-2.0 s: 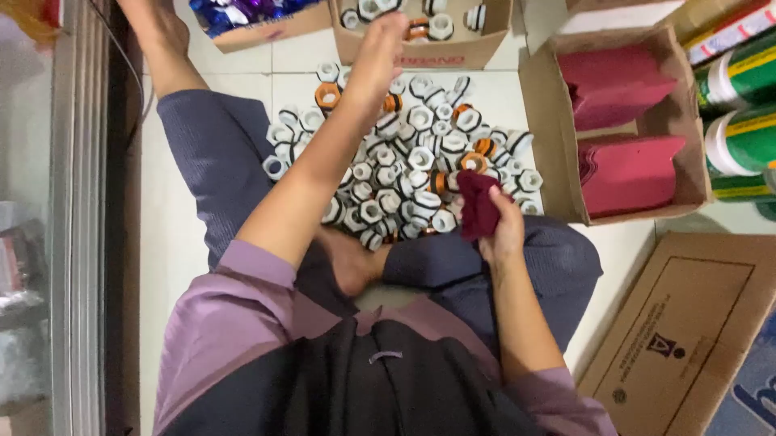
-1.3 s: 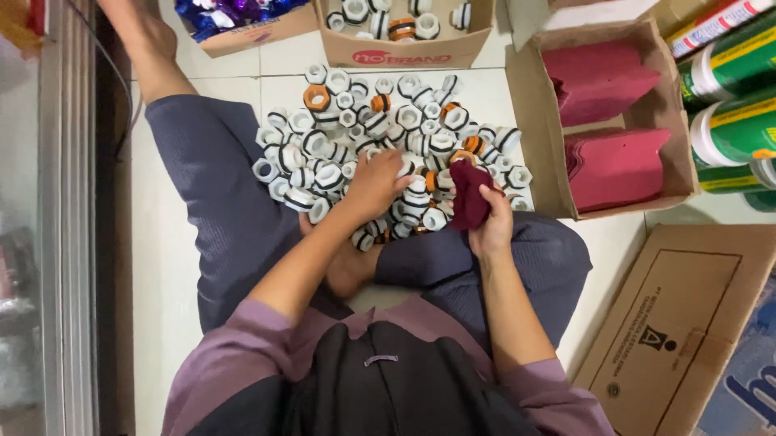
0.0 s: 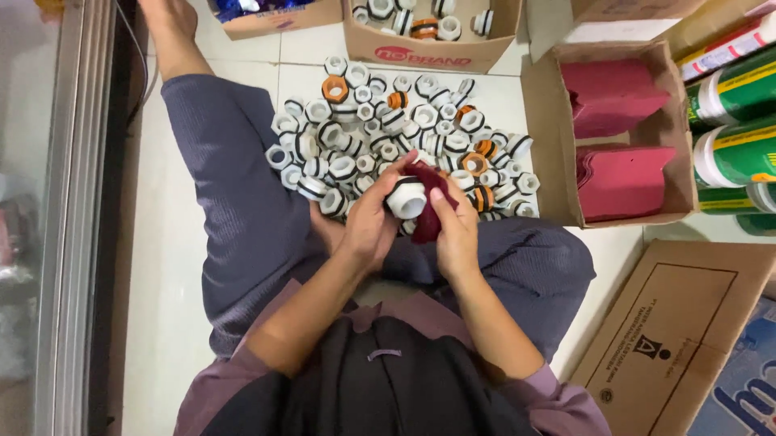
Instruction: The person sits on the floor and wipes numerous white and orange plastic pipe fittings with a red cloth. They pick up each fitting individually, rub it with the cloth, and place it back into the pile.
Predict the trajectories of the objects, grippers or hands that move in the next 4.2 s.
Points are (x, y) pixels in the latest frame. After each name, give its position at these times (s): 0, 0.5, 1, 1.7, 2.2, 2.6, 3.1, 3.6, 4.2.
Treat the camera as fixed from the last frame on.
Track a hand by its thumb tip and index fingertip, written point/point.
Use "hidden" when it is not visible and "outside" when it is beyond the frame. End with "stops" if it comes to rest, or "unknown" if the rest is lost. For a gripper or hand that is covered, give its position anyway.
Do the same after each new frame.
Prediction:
dark red cloth: (430, 200) (411, 208) (392, 182) (404, 218) (503, 193) (517, 186) (513, 189) (468, 186) (414, 201)
white pipe fitting with black ring: (406, 197) (400, 192) (394, 197) (387, 204) (417, 32) hidden hidden hidden hidden
orange pipe fitting with black ring: (442, 178) (442, 178) (442, 178) (442, 178) (442, 178) (444, 179) (447, 179) (415, 204) (399, 184)
left hand: (398, 177)/(413, 152) (397, 159)/(424, 173) (397, 165)/(412, 181) (393, 176)/(397, 194) (408, 23)/(404, 31) (451, 173)/(438, 165) (451, 193)/(441, 170) (410, 169)/(432, 182) (398, 164)/(415, 181)
right hand: (432, 189)/(424, 173) (401, 222)/(403, 198) (391, 209)/(381, 182) (421, 237)/(390, 220) (520, 179)/(503, 168) (542, 170)/(521, 168) (537, 170)/(517, 171) (460, 184)/(472, 162) (419, 227)/(394, 210)

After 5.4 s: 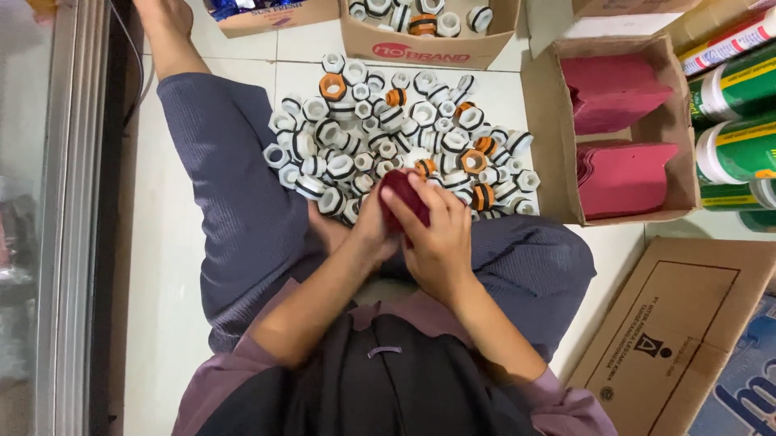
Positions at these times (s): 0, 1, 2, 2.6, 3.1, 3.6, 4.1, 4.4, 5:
dark red cloth: (401, 199) (431, 188) (404, 193) (456, 198) (462, 193) (411, 186) (426, 182) (432, 191) (421, 219)
orange pipe fitting with black ring: hidden (402, 188) hidden (405, 4) hidden hidden hidden hidden hidden
left hand: (397, 172)/(416, 172) (388, 166)/(409, 164) (403, 179)/(422, 179) (375, 7)/(386, 19) (424, 208)/(418, 195) (405, 160)/(426, 175) (400, 177)/(418, 181) (404, 183)/(417, 174) (393, 163)/(410, 180)
right hand: (402, 215)/(386, 192) (437, 210)/(425, 181) (391, 215)/(390, 185) (467, 180)/(455, 179) (474, 174)/(461, 177) (411, 210)/(393, 185) (422, 202)/(413, 181) (439, 196)/(425, 170) (411, 231)/(411, 212)

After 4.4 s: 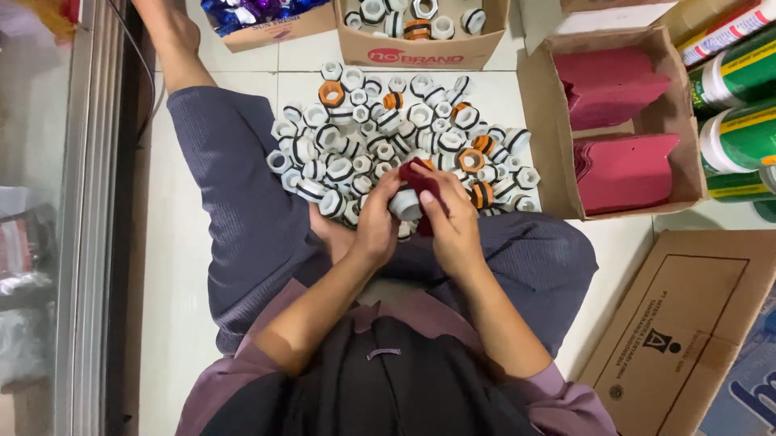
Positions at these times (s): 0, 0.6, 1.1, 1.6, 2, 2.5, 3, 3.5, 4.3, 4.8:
dark red cloth: (421, 185) (412, 214) (399, 183) (409, 197) (388, 197) (438, 209) (433, 208) (409, 182) (394, 180) (403, 172)
white pipe fitting with black ring: (406, 203) (399, 190) (397, 186) (394, 180) (398, 177) (372, 7) hidden hidden hidden hidden
left hand: (397, 180)/(409, 172) (386, 161)/(403, 178) (387, 170)/(404, 186) (375, 154)/(399, 164) (383, 159)/(405, 182) (372, 13)/(377, 21) (311, 155)/(294, 151) (390, 179)/(410, 178) (389, 179)/(405, 176) (391, 178)/(408, 170)
right hand: (427, 190)/(413, 166) (404, 226)/(401, 207) (394, 212)/(388, 176) (399, 218)/(410, 187) (392, 221)/(376, 198) (449, 198)/(442, 192) (442, 195)/(435, 186) (395, 195)/(404, 162) (395, 199)/(389, 173) (406, 193)/(401, 165)

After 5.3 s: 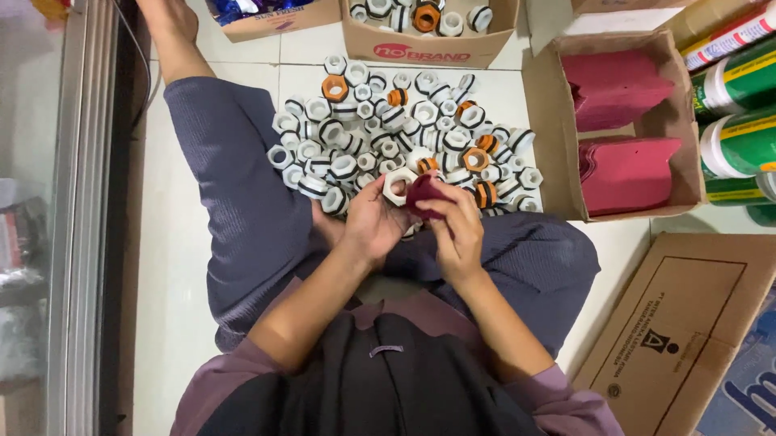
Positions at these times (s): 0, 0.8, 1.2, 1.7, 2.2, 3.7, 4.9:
dark red cloth: (426, 196) (411, 219) (413, 199) (409, 222) (509, 187) (393, 170) (405, 189)
white pipe fitting with black ring: (400, 187) (406, 193) (401, 187) (394, 180) (395, 17) hidden hidden
orange pipe fitting with black ring: (485, 195) (485, 195) (485, 195) (485, 195) hidden (395, 149) (372, 182)
left hand: (383, 174)/(391, 190) (399, 173)/(415, 188) (402, 174)/(418, 190) (379, 154)/(373, 159) (402, 33)/(400, 34) (392, 137)/(419, 150) (350, 150)/(366, 140)
right hand: (437, 213)/(419, 203) (421, 229)/(399, 216) (404, 217)/(388, 193) (405, 222)/(403, 210) (528, 175)/(507, 163) (394, 194)/(374, 177) (386, 191)/(396, 163)

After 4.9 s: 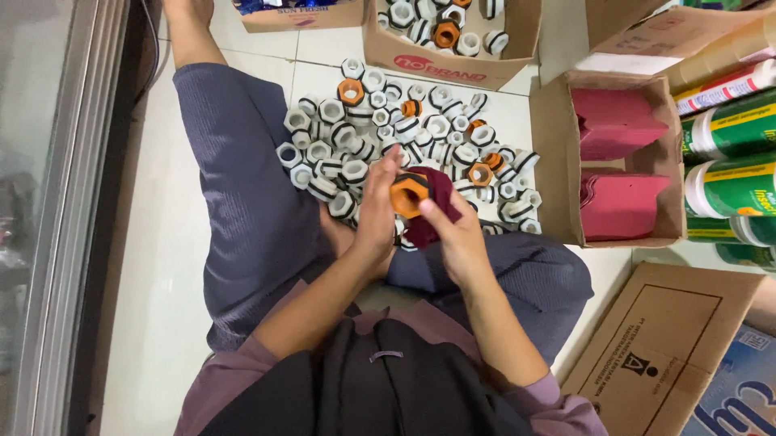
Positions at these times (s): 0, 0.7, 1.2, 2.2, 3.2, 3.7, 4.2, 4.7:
dark red cloth: (434, 203) (422, 180) (437, 177) (455, 194) (475, 208) (458, 213) (411, 208) (411, 215)
orange pipe fitting with black ring: (410, 195) (412, 194) (414, 193) (438, 193) (433, 15) hidden hidden hidden
left hand: (387, 160)/(397, 150) (406, 172)/(429, 173) (403, 180)/(424, 175) (425, 194)/(432, 166) (409, 23)/(406, 18) (366, 181)/(352, 168) (393, 176)/(421, 186) (382, 156)/(408, 162)
right hand: (417, 204)/(425, 176) (402, 199)/(410, 168) (433, 197)/(438, 164) (468, 178)/(466, 166) (486, 205)/(466, 191) (456, 209)/(452, 205) (404, 228)/(394, 206) (421, 232)/(407, 209)

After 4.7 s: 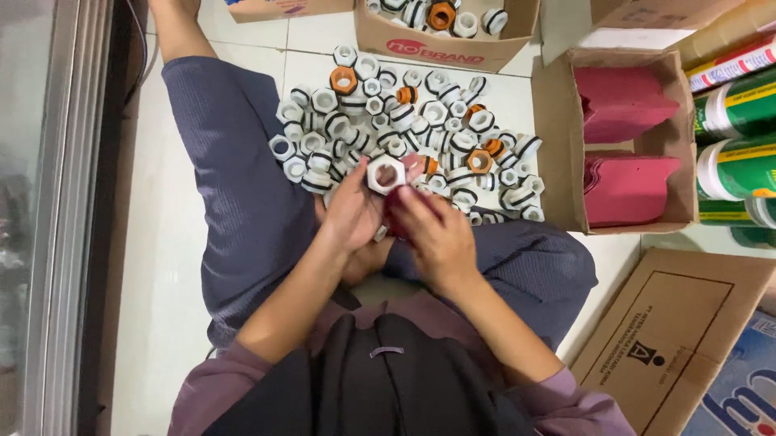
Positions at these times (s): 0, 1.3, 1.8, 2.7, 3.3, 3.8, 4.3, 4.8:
dark red cloth: (403, 210) (419, 212) (416, 178) (460, 213) (465, 204) (463, 205) (411, 200) (417, 175)
white pipe fitting with black ring: (386, 174) (403, 195) (401, 191) (406, 118) hidden hidden hidden hidden
white pipe fitting with black ring: (316, 182) (316, 182) (316, 182) hidden hidden (393, 190) (390, 192) (402, 197)
left hand: (371, 149)/(398, 155) (395, 163)/(414, 179) (386, 167)/(412, 176) (382, 88)/(410, 102) (340, 174)/(314, 158) (383, 177)/(381, 170) (381, 166)/(409, 172) (396, 175)/(418, 171)
right hand: (413, 227)/(398, 204) (401, 229)/(407, 205) (419, 203)/(425, 164) (466, 208)/(452, 196) (462, 212)/(461, 192) (462, 204)/(467, 179) (411, 224)/(393, 202) (414, 199)/(422, 160)

